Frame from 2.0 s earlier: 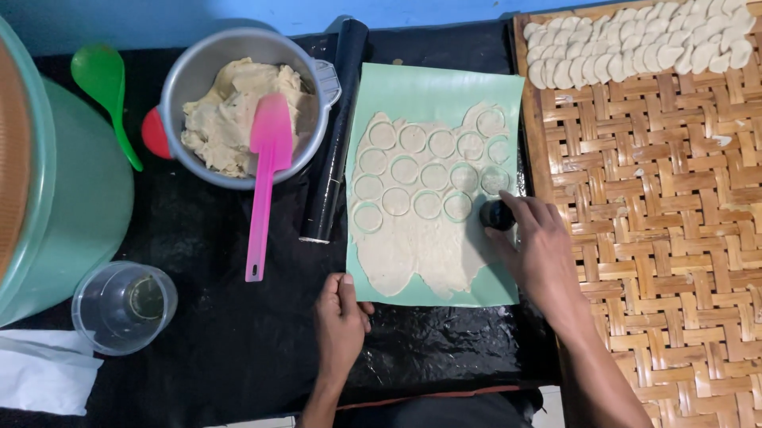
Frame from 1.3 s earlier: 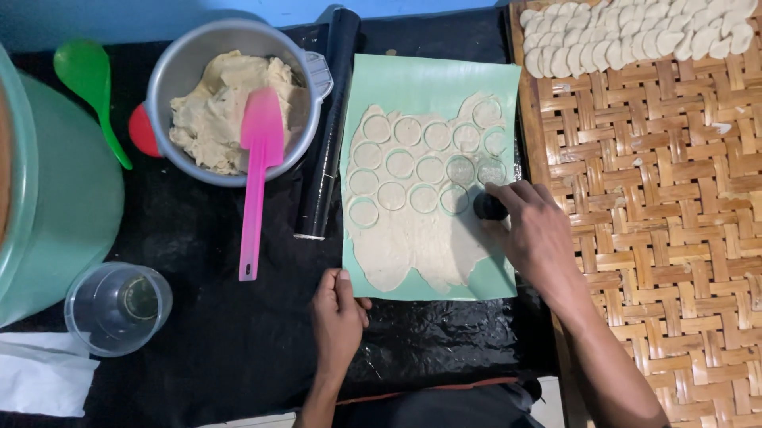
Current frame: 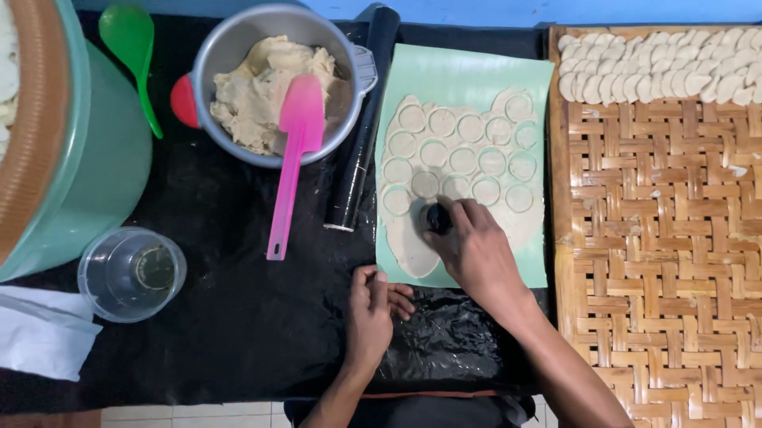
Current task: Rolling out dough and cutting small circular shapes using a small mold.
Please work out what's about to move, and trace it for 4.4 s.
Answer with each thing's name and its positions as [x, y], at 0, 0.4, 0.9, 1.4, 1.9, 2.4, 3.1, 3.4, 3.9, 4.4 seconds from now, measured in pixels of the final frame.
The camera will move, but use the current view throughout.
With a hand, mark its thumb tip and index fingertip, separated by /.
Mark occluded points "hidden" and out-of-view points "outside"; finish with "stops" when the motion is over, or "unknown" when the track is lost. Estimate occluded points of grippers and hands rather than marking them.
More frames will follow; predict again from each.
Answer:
small black round mold: [436, 218] [427, 213] [427, 213] [425, 213] [413, 233] [407, 231] [405, 230] [405, 231] [437, 224] [424, 256]
right hand: [431, 238]/[444, 195] [420, 229]/[433, 191] [426, 227]/[431, 196] [424, 229]/[432, 195] [414, 255]/[415, 209] [403, 253]/[410, 206] [406, 247]/[410, 217] [408, 249]/[410, 212] [424, 238]/[446, 209] [423, 275]/[431, 237]

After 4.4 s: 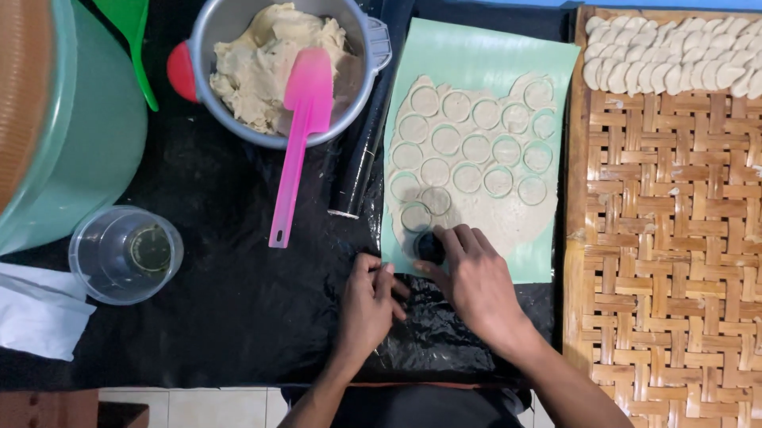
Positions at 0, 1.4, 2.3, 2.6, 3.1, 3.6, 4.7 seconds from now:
small black round mold: [429, 246] [483, 222] [459, 227] [459, 226] [501, 212] [485, 208] [475, 205]
right hand: [427, 266]/[437, 227] [476, 235]/[501, 202] [449, 244]/[464, 214] [447, 245]/[465, 211] [479, 229]/[491, 209] [478, 226]/[497, 187] [461, 221]/[487, 204]

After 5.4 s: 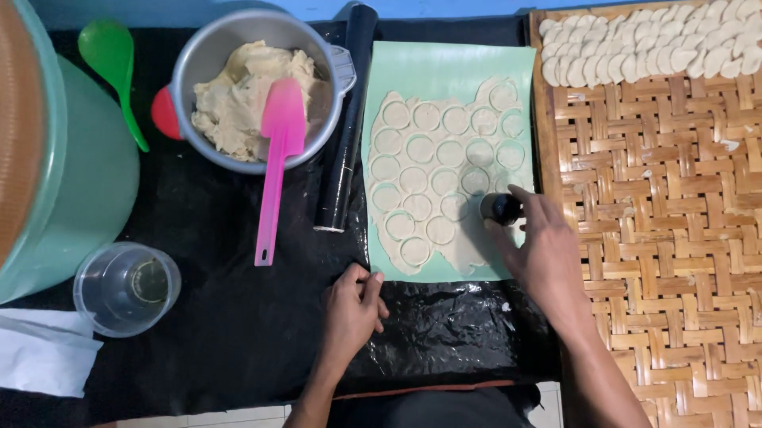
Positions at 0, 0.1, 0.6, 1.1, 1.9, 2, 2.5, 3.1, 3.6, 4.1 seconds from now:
small black round mold: [501, 208] [496, 214] [486, 211] [487, 209] [480, 236] [477, 237] [474, 233] [471, 230] [543, 221] [515, 219]
left hand: [381, 274]/[377, 290] [382, 275]/[377, 291] [380, 275]/[375, 291] [381, 274]/[377, 290] [382, 275]/[377, 290] [382, 275]/[377, 290] [382, 275]/[376, 292] [382, 273]/[378, 289] [364, 268]/[365, 279] [368, 270]/[367, 279]
right hand: [492, 225]/[514, 190] [489, 231]/[509, 188] [473, 227]/[502, 206] [475, 225]/[499, 201] [477, 253]/[485, 214] [475, 256]/[482, 216] [467, 254]/[480, 217] [464, 249]/[481, 213] [534, 232]/[565, 201] [506, 234]/[525, 201]

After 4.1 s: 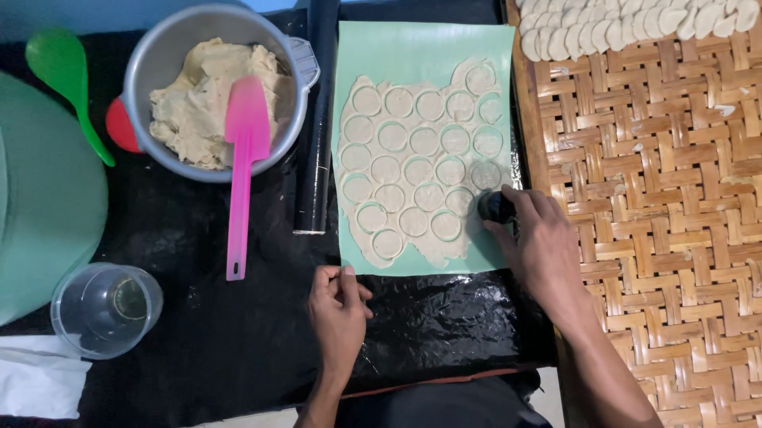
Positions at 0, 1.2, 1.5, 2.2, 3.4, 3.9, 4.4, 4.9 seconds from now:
small black round mold: [497, 207] [500, 199] [463, 181] [387, 170] [480, 220] [583, 239] [598, 226] [598, 226]
green mat with rolled dough: [424, 150] [423, 151] [425, 150] [423, 152] [435, 164] [418, 177] [442, 161] [433, 158]
left hand: [353, 269]/[353, 278] [352, 268]/[353, 279] [354, 267]/[354, 278] [356, 265]/[354, 278] [374, 273]/[368, 241] [333, 221]/[335, 201] [338, 215]/[357, 189] [310, 200]/[326, 167]
right hand: [488, 222]/[506, 187] [488, 220]/[505, 184] [458, 198]/[471, 156] [387, 192]/[385, 149] [464, 238]/[487, 208] [570, 255]/[604, 225] [268, 256]/[293, 199] [259, 225]/[276, 193]

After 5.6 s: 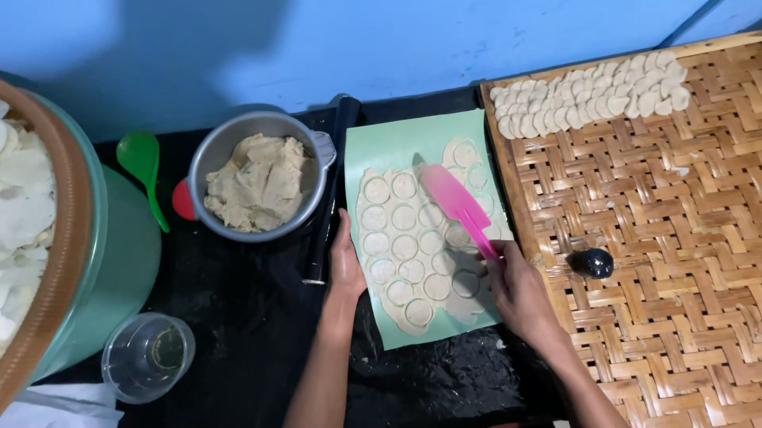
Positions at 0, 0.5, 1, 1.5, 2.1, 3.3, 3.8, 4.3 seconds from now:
pink spatula: [464, 212] [464, 216] [464, 215] [461, 214] [457, 214] [494, 200] [558, 171] [572, 174]
small dough disc: [404, 185] [404, 185] [404, 185] [404, 185] [407, 189] [462, 161] [516, 137] [519, 137]
right hand: [490, 259]/[488, 246] [480, 261]/[482, 229] [480, 259]/[482, 227] [481, 255]/[479, 229] [474, 247]/[476, 229] [506, 240]/[496, 234] [565, 202]/[571, 191] [576, 208]/[581, 186]

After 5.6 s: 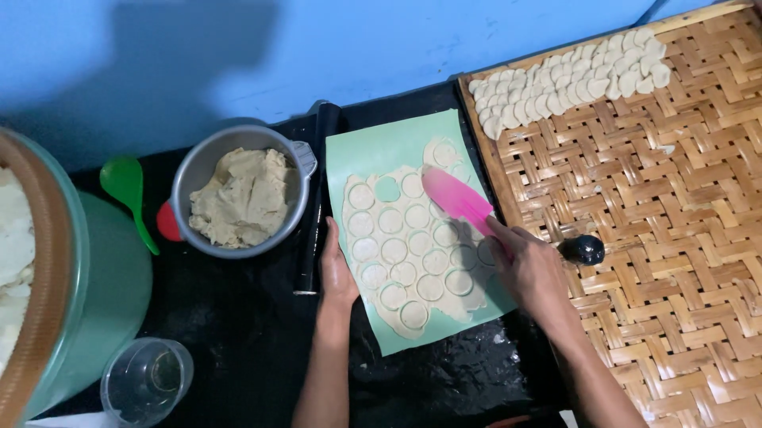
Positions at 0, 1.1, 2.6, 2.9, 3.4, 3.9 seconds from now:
pink spatula: [469, 204] [468, 202] [548, 148] [555, 152] [510, 177] [495, 200]
small dough disc: [413, 184] [414, 186] [510, 119] [504, 127] stops
right hand: [492, 241]/[491, 217] [494, 238]/[492, 215] [564, 187]/[567, 176] [566, 185]/[572, 174] [534, 213]/[538, 188] [512, 233]/[514, 212]

